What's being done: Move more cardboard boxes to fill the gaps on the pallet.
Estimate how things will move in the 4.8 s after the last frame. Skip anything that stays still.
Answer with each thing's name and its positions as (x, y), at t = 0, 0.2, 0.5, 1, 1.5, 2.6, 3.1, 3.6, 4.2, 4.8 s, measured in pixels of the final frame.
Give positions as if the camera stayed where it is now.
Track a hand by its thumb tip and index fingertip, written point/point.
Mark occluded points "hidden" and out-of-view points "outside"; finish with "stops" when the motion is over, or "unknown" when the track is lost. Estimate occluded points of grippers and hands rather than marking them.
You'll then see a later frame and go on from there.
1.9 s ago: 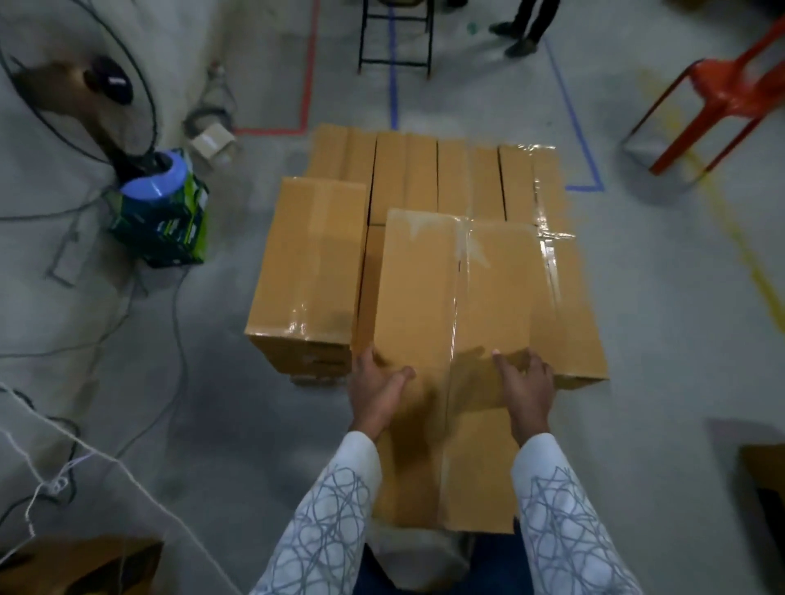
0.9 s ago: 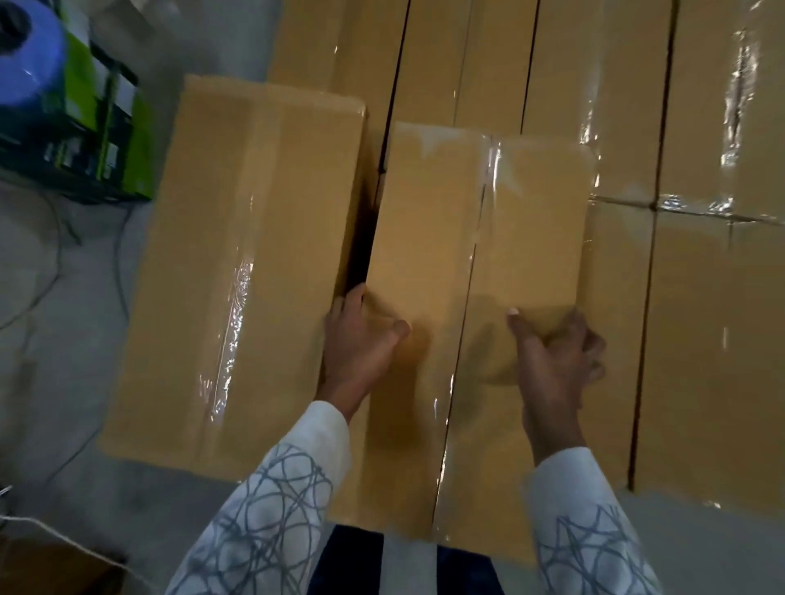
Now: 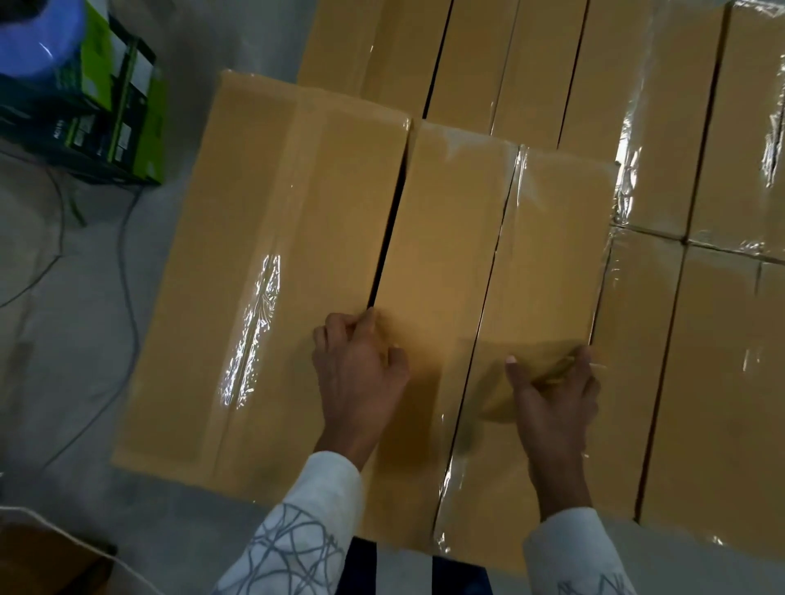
taped brown cardboard box: (478, 334) (478, 327) (475, 316) (470, 335) (479, 308) (473, 329) (471, 335) (490, 329) stops
left hand: (392, 347)/(377, 315) (363, 376)/(343, 338) (353, 414)/(337, 371) (330, 487)/(301, 420) (326, 529)/(306, 447) (383, 303)/(365, 257) (380, 305)/(385, 261) (427, 449)/(418, 414) unknown
right hand: (511, 357)/(587, 345) (498, 385)/(587, 376) (486, 403)/(571, 389) (430, 512)/(508, 471) (427, 525)/(507, 470) (474, 300)/(532, 260) (471, 298)/(525, 259) (505, 497)/(498, 438) unknown

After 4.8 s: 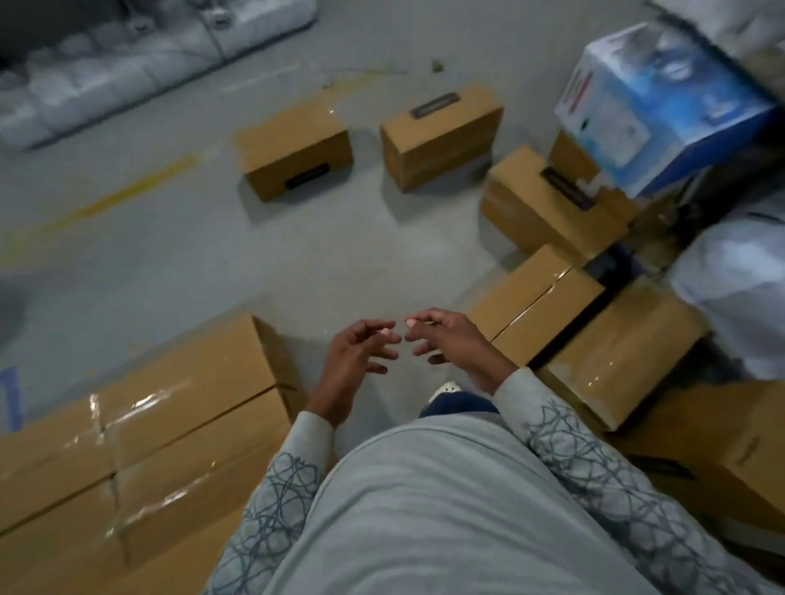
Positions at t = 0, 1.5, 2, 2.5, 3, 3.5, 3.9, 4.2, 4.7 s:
taped brown cardboard box: (294, 147) (294, 147) (294, 147) (294, 147) (294, 147) (290, 146) (294, 145) (279, 111) (269, 47)
left hand: (386, 335)/(393, 327) (344, 19)/(352, 19) outside outside (235, 4)/(240, 9) (290, 118)/(295, 137) (301, 111)/(300, 127) (284, 70)/(284, 87) outside
right hand: (408, 322)/(406, 322) (368, 11)/(365, 14) outside outside outside (273, 102)/(267, 104) (275, 107)/(271, 107) (249, 61)/(241, 62) outside

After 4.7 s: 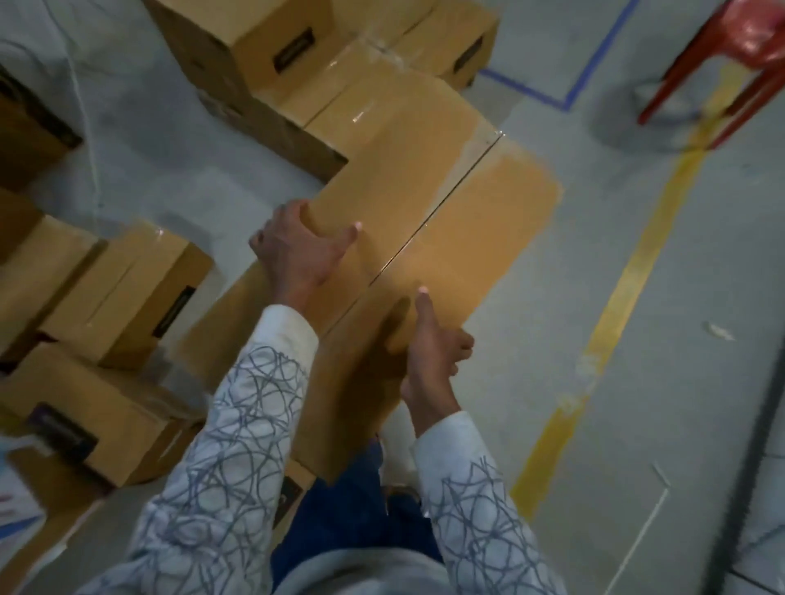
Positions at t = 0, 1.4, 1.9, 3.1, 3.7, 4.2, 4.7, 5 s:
taped brown cardboard box: (374, 280) (232, 105) (279, 7) (332, 68) (324, 61) (323, 60) (329, 44) (330, 47)
left hand: (356, 218)/(308, 204) outside outside (291, 18)/(290, 13) (281, 11)/(281, 8) (267, 18)/(266, 13) (214, 37)/(212, 35) (237, 46)/(238, 47)
right hand: (423, 292)/(455, 334) (257, 51)/(268, 90) outside (328, 14)/(352, 43) (319, 8)/(345, 32) (317, 25)/(343, 36) (239, 52)/(255, 34) (247, 60)/(252, 43)

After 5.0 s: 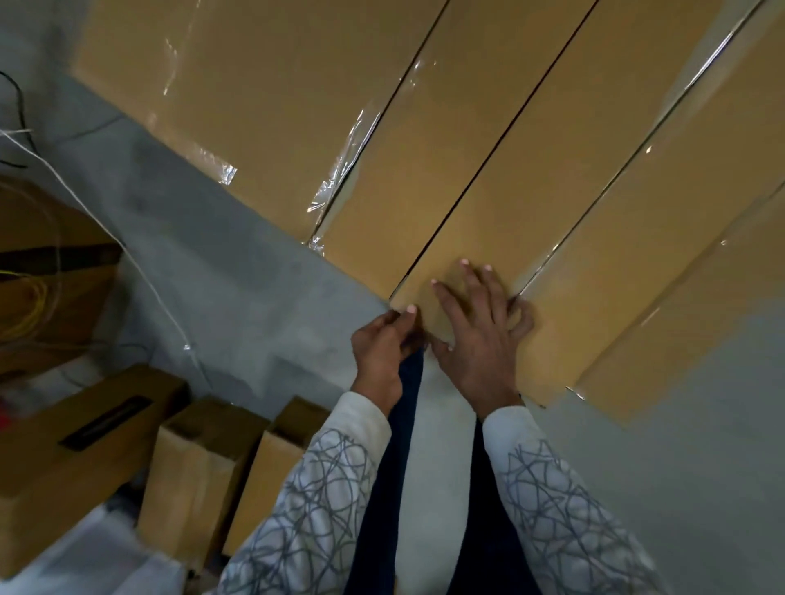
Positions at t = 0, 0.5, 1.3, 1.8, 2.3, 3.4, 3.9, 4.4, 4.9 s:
taped brown cardboard box: (619, 178) (645, 151) (584, 212) (587, 213) (588, 207) (571, 204) (577, 192) (572, 186) (593, 166)
left hand: (414, 312)/(415, 311) (404, 309)/(395, 309) (541, 125)/(542, 73) (565, 124)/(546, 96) (534, 142)/(542, 101) (515, 158)/(522, 96) (676, 293)/(709, 236) (677, 308)/(719, 265) (492, 376)/(490, 371)
right hand: (437, 335)/(444, 281) (458, 310)/(500, 274) (667, 171)/(748, 162) (669, 168)/(755, 159) (662, 168)/(759, 157) (635, 175)/(753, 160) (722, 302)/(737, 296) (723, 355)/(705, 335) (697, 378)/(657, 354)

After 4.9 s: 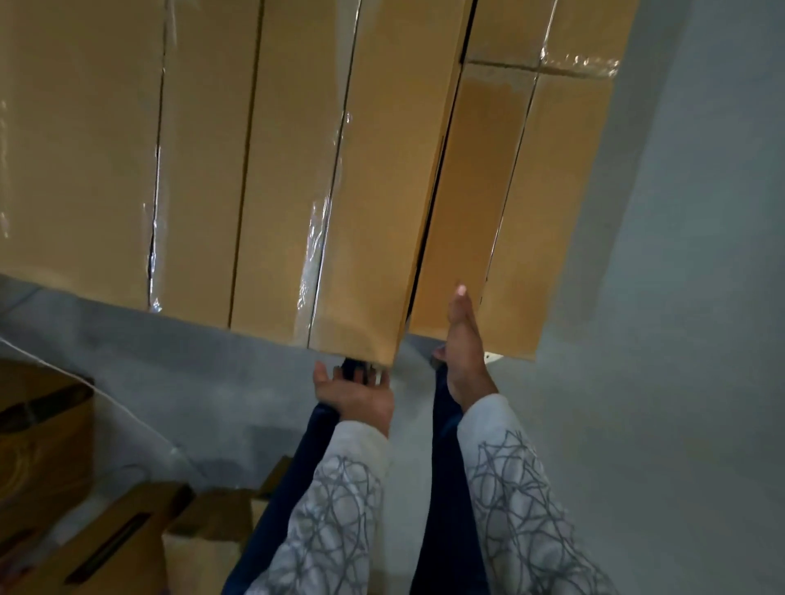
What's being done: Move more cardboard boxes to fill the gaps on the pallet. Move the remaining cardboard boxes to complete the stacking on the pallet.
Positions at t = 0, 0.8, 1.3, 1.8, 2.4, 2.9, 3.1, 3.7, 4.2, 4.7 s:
left hand: (324, 357)/(347, 355) (309, 340)/(337, 348) (484, 331)/(516, 352) outside outside outside outside outside outside outside
right hand: (461, 286)/(460, 282) (464, 296)/(457, 292) (697, 532)/(643, 459) outside outside outside outside outside outside outside

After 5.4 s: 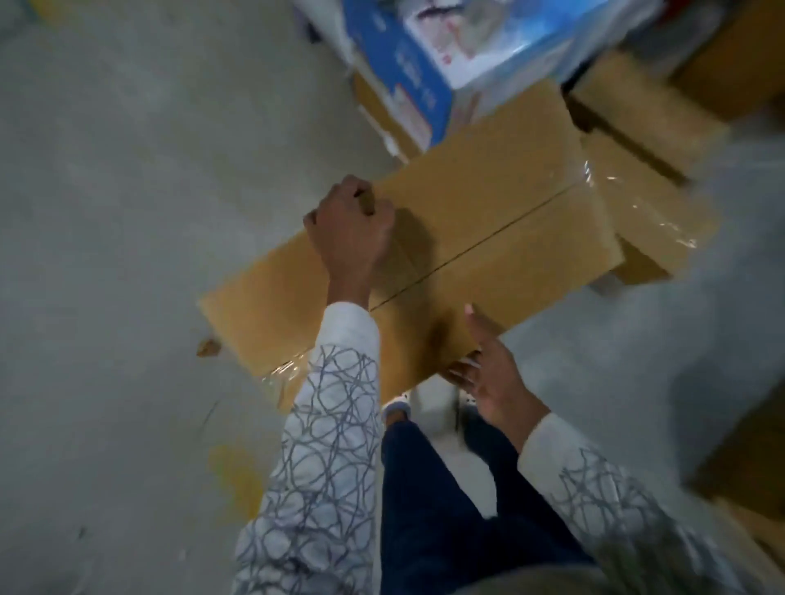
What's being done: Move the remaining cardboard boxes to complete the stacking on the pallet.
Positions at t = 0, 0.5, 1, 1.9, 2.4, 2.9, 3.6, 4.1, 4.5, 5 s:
brown Crompton cardboard box: (417, 270) (612, 351) outside outside outside outside outside outside stops
left hand: (384, 203)/(375, 192) outside outside outside outside outside outside outside outside outside

